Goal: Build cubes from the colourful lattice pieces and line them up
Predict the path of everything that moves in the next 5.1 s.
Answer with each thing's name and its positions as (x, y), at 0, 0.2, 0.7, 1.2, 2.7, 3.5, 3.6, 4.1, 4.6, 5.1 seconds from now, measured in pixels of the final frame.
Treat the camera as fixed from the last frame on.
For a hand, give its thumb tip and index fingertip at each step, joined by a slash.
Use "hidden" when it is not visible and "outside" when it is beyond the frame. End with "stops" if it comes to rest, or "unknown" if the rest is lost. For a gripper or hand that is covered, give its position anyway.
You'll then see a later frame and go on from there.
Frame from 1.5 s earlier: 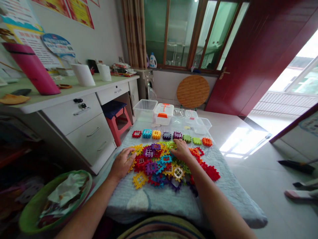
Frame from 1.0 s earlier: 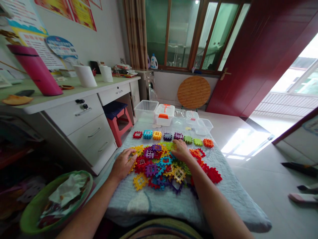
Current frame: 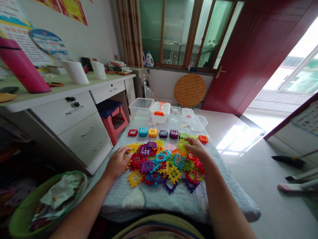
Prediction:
lime green lattice piece: (182, 145) (182, 150) (180, 149) (175, 148) (181, 150) (181, 149) (181, 149) (184, 148) (181, 150) (197, 134)
right hand: (186, 147)/(182, 143) (187, 149)/(184, 146) (182, 154)/(181, 145) (177, 152)/(173, 145) (183, 155)/(178, 145) (181, 153)/(180, 144) (181, 154)/(179, 145) (186, 152)/(182, 142) (181, 154)/(178, 143) (197, 138)/(195, 128)

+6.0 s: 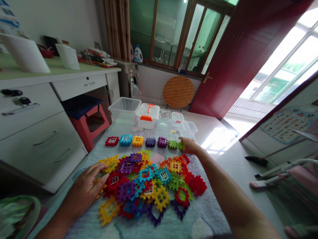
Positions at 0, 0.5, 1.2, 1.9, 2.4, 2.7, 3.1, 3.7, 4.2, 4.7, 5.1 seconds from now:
dark violet lattice piece: (136, 158) (136, 158) (136, 158) (136, 158) (136, 158) (136, 158) (136, 158) (152, 172) stops
left hand: (107, 176)/(107, 168) (107, 175)/(107, 168) (108, 175)/(108, 167) (108, 175)/(108, 168) (103, 172)/(105, 165) (127, 162)/(129, 156) (139, 166)/(142, 155) (144, 156)/(145, 150) (143, 158)/(144, 153) (147, 167)/(152, 157) (142, 168)/(155, 158)
right hand: (185, 151)/(178, 139) (186, 149)/(184, 136) (178, 171)/(175, 167) (178, 160)/(174, 158) (193, 158)/(190, 155) (199, 163)/(197, 162) (198, 163)/(195, 161) (197, 163)/(195, 163) stops

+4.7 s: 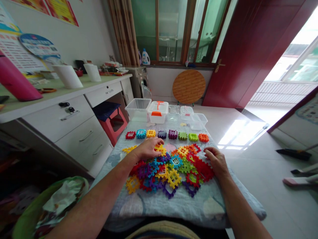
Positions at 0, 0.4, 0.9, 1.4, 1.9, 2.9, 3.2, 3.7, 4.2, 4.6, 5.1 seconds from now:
yellow lattice piece: (183, 151) (183, 151) (183, 151) (184, 151) (185, 151) (152, 133) (152, 132) (153, 133) (154, 132) (153, 133) (151, 132)
left hand: (160, 154)/(164, 146) (156, 155)/(166, 147) (170, 151)/(180, 143) (179, 155)/(192, 146) (180, 156)/(191, 145) (148, 137)/(156, 128) (149, 139)/(155, 127) (149, 139)/(156, 130) (150, 138)/(157, 128) (152, 139)/(157, 125) (141, 157)/(145, 146)

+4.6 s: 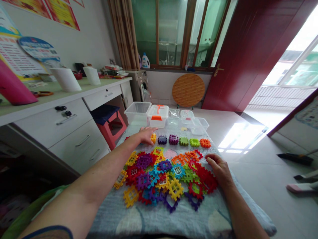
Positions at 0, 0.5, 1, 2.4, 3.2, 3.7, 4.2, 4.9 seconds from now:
purple window lattice piece: (143, 162) (143, 162) (146, 160) (149, 160) (152, 161) (154, 161) (156, 158) (148, 157)
left hand: (152, 145)/(158, 129) (140, 164)/(145, 152) (144, 166)/(150, 151) (146, 155)/(147, 153) (150, 170)/(149, 167) (152, 162)/(153, 163) (147, 155)/(146, 148) (140, 157)/(143, 154)

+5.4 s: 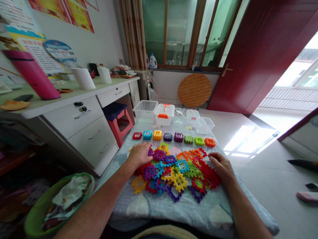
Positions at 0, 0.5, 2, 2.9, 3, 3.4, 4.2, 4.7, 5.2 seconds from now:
purple window lattice piece: (150, 151) (150, 151) (168, 141) (181, 136) stops
left hand: (151, 157)/(152, 147) (148, 158)/(153, 146) (164, 147)/(175, 135) (176, 140)/(184, 132) (177, 140)/(184, 132) (179, 140)/(185, 130) (171, 165)/(174, 154) (162, 158)/(164, 147) (152, 183)/(156, 165)

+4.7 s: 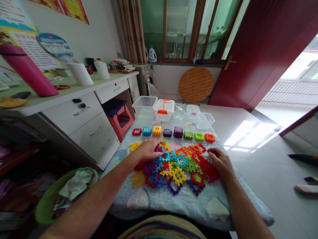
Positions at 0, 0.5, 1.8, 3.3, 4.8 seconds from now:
purple lattice piece: (150, 167) (150, 166) (180, 130) stops
left hand: (161, 154)/(163, 143) (151, 177)/(156, 160) (177, 133)/(183, 126) (158, 161)/(160, 158) (150, 152)/(155, 148)

